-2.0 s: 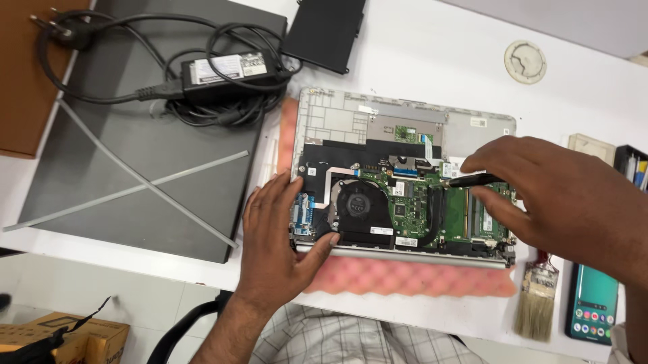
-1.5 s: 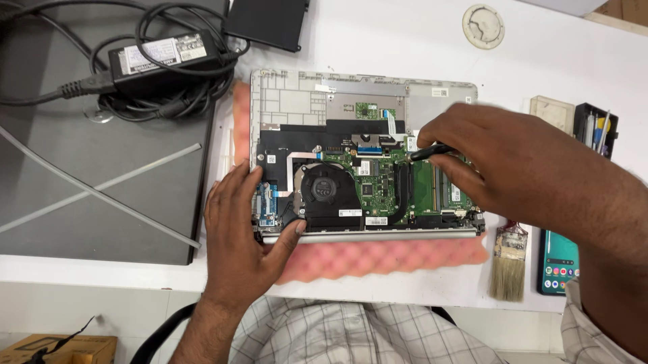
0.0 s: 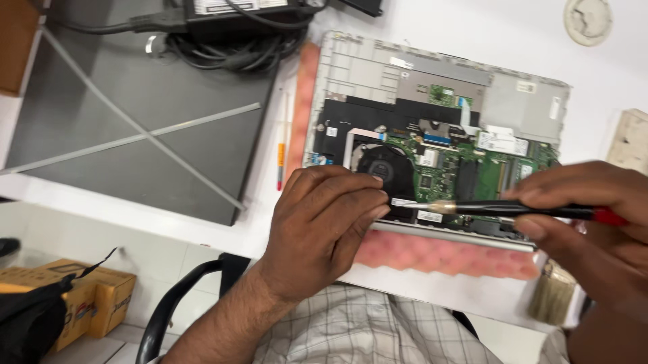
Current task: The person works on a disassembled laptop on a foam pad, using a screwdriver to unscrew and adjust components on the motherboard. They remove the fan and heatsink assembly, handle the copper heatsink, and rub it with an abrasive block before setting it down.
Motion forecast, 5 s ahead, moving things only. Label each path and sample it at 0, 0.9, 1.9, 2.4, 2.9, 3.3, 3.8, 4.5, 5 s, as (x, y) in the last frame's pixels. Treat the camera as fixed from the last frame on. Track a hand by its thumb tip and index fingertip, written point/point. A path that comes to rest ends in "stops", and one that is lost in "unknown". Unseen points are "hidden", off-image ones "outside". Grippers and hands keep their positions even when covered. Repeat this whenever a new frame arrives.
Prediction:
black screwdriver with red cap: (516, 208) (598, 226) (488, 229) (483, 215) (489, 215) (503, 218) (505, 218) (523, 232) (524, 208)
left hand: (380, 213)/(380, 197) (215, 161)/(216, 153) (344, 241)/(308, 168) (345, 238)/(310, 168) (347, 238)/(311, 168) (347, 238)/(311, 169) (346, 239)/(309, 170) (381, 238)/(380, 204) (268, 179)/(268, 169)
right hand: (536, 223)/(547, 200) (594, 240)/(605, 228) (509, 267)/(521, 251) (494, 238)/(501, 218) (507, 227)/(505, 201) (508, 236)/(504, 205) (509, 237)/(508, 206) (529, 248)/(538, 216) (542, 224)/(555, 210)

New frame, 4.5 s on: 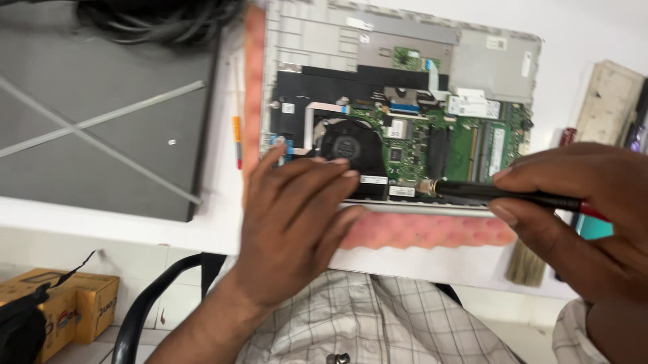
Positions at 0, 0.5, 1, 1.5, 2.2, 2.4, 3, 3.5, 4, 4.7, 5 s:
black screwdriver with red cap: (501, 193) (502, 168) (545, 161) (560, 190) (509, 188) (505, 193) (480, 184) (473, 188) (478, 188) (505, 184) (505, 185)
left hand: (354, 214)/(349, 178) (223, 162)/(220, 150) (175, 156)/(164, 144) (208, 185)/(202, 165) (302, 221)/(264, 161) (303, 219)/(268, 160) (303, 216)/(269, 160) stops
right hand: (508, 210)/(516, 175) (520, 183)/(532, 167) (556, 177)/(561, 180) (566, 209)/(570, 190) (518, 202)/(525, 186) (506, 203)/(518, 186) (524, 214)/(497, 188) (542, 226)/(495, 188) (505, 228)/(511, 206) (503, 203)/(498, 168) (507, 201)/(494, 166)

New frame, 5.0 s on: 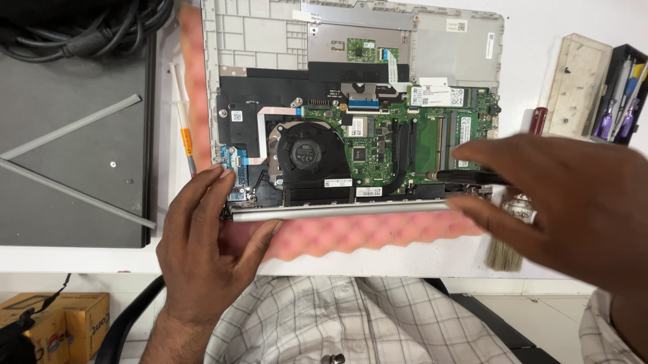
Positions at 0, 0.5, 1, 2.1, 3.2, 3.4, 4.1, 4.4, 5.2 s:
black screwdriver with red cap: (470, 177) (475, 173) hidden (487, 194) hidden hidden hidden hidden (465, 173)
left hand: (274, 223)/(229, 176) (272, 223)/(226, 174) (240, 191)/(198, 160) (474, 213)/(527, 188) (429, 203)/(505, 162) (425, 204)/(507, 164) (444, 202)/(514, 154) (442, 190)/(512, 144) (445, 198)/(529, 156)
right hand: (474, 193)/(459, 159) (461, 198)/(462, 156) (441, 223)/(454, 185) (553, 201)/(598, 179) (574, 230)/(605, 211) (527, 230)/(593, 205) (528, 226)/(594, 196) (577, 221)/(647, 206) (550, 209)/(594, 167)

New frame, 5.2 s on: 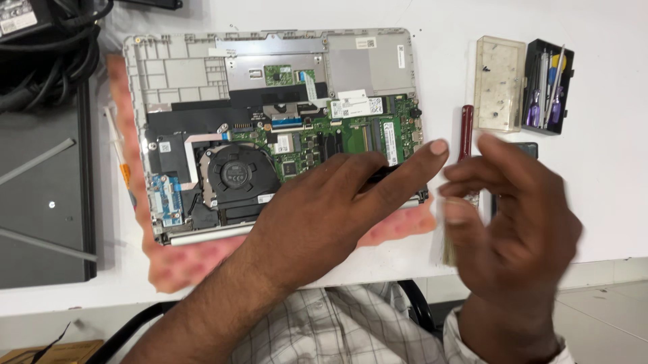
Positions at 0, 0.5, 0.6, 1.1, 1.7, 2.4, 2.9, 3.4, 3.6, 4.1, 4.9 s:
black screwdriver with red cap: (383, 172) (406, 180) (408, 179) (442, 170) (445, 128) (392, 116) (391, 113) (372, 117) (364, 117) (386, 99) (373, 103)
left hand: (375, 199)/(428, 147) (347, 198)/(370, 143) (337, 200)/(352, 154) (280, 199)/(283, 185) (47, 200)/(33, 188) (64, 207)/(42, 197) (67, 210)/(45, 200) (54, 212)/(39, 199) (53, 214)/(31, 198) (19, 232)/outside (27, 251)/(22, 230)
right hand: (452, 194)/(490, 150) (397, 182)/(408, 167) (406, 179)/(417, 167) (465, 169)/(473, 167) (465, 127)/(470, 135) (396, 104)/(415, 99) (390, 116)/(416, 99) (379, 129)/(386, 118) (386, 127)/(385, 117) (376, 116)/(399, 97) (364, 118)/(365, 92)

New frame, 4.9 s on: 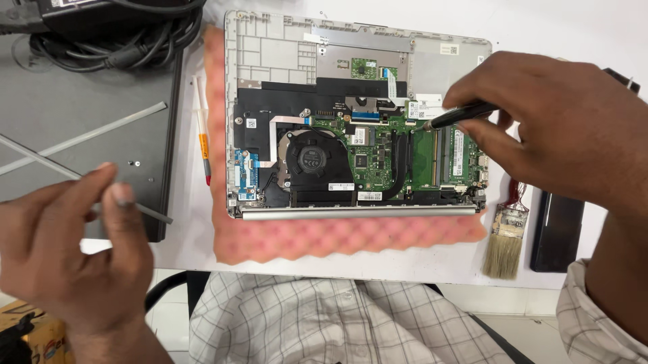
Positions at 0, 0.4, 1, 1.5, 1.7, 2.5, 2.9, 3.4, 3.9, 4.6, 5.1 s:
black screwdriver with red cap: (461, 113) (459, 113) (467, 114) (470, 116) (484, 115) (454, 159) (495, 156) (563, 240) (438, 257) (451, 250) (443, 245)
left hand: (111, 207)/(109, 187) (203, 193)/(195, 183) (239, 200)/(231, 180) (249, 202)/(240, 184) (262, 200)/(254, 178) (177, 182)/(169, 172) (137, 178)/(119, 177) (269, 251)/(255, 194) (312, 284)/(290, 211) (293, 278)/(280, 214) (291, 271)/(287, 208)
right hand: (450, 126)/(453, 101) (452, 124)/(449, 88) (455, 129)/(465, 93) (461, 127)/(468, 105) (475, 124)/(482, 96) (460, 169)/(470, 142) (508, 165)/(520, 156) (591, 215)/(577, 216) (466, 227)/(443, 235) (479, 203)/(452, 223) (476, 205)/(450, 216)

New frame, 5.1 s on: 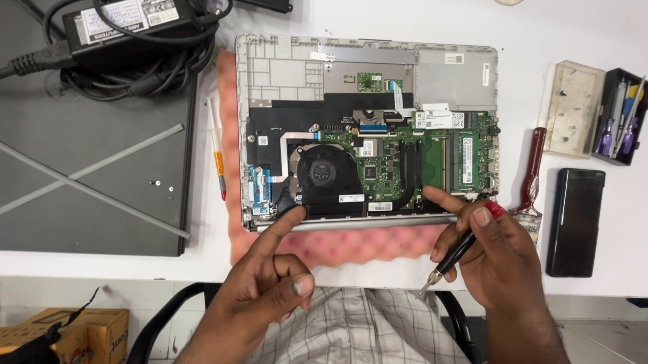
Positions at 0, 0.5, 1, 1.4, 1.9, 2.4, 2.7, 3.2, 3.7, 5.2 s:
black screwdriver with red cap: (456, 252) (458, 251) (454, 251) (447, 250) (454, 248) (452, 253) (490, 263) (605, 251) (600, 238) (618, 284)
left hand: (306, 281)/(299, 218) (297, 272)/(300, 217) (300, 277)/(294, 217) (305, 279)/(291, 217) (298, 276)/(291, 218) (300, 277)/(291, 217) (303, 284)/(284, 223) (281, 286)/(261, 227) (266, 281)/(247, 225) (281, 282)/(264, 226)
right hand: (487, 211)/(462, 223) (489, 208)/(464, 224) (484, 214)/(458, 225) (478, 215)/(452, 225) (488, 211)/(460, 223) (486, 214)/(459, 227) (513, 218)/(487, 227) (549, 234)/(593, 233) (540, 229)/(595, 225) (568, 267)/(598, 249)

